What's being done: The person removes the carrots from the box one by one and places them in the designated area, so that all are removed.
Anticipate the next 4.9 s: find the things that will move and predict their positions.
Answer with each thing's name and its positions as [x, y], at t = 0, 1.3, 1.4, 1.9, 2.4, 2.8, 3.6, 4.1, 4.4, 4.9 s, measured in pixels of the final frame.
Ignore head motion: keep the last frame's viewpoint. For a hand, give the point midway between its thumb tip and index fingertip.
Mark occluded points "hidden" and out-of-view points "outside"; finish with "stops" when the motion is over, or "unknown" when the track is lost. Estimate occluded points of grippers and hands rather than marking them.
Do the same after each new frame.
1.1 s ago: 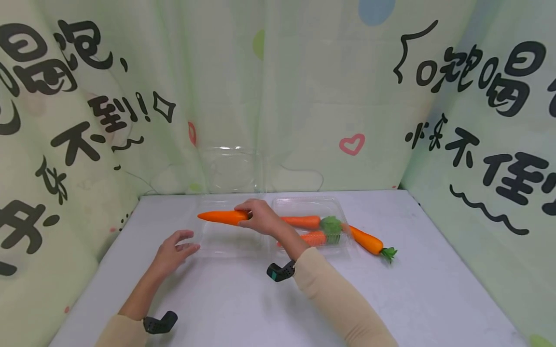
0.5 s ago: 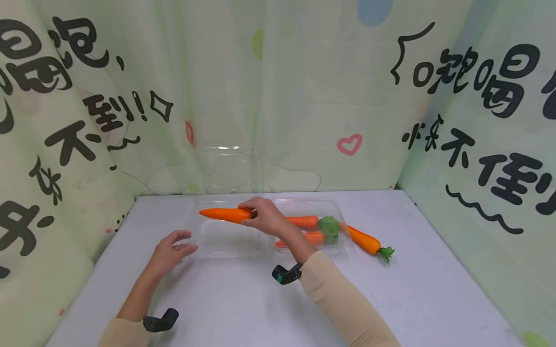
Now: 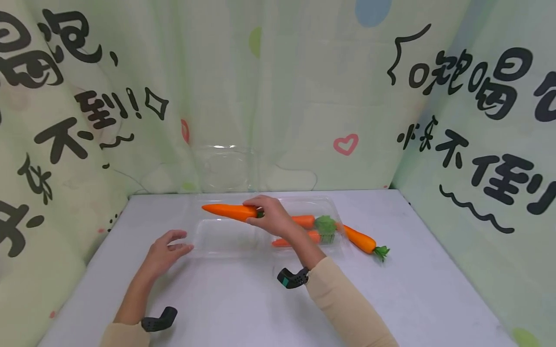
orange carrot with dark stem end: [233, 212] [300, 207] [303, 207] [316, 211] [331, 214] [337, 215] [358, 217] [362, 222] [363, 224] [364, 226]
right hand: [253, 212] [316, 210] [319, 211] [332, 215] [346, 218] [353, 219] [373, 222] [377, 226] stops

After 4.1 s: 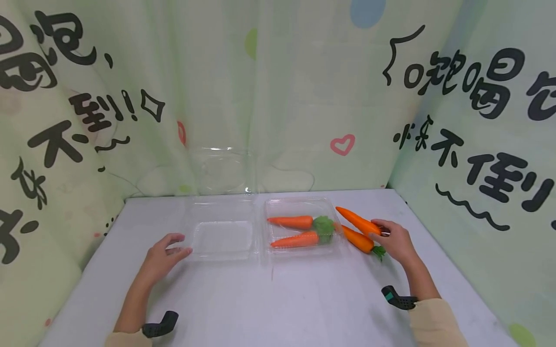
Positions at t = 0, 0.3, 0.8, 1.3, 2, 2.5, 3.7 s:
clear plastic clamshell box: [223, 235] [223, 235] [223, 235] [223, 235] [223, 240] [220, 256] [220, 259]
right hand: [375, 225] [376, 227] [376, 226] [373, 229] [366, 224] [360, 223] unknown

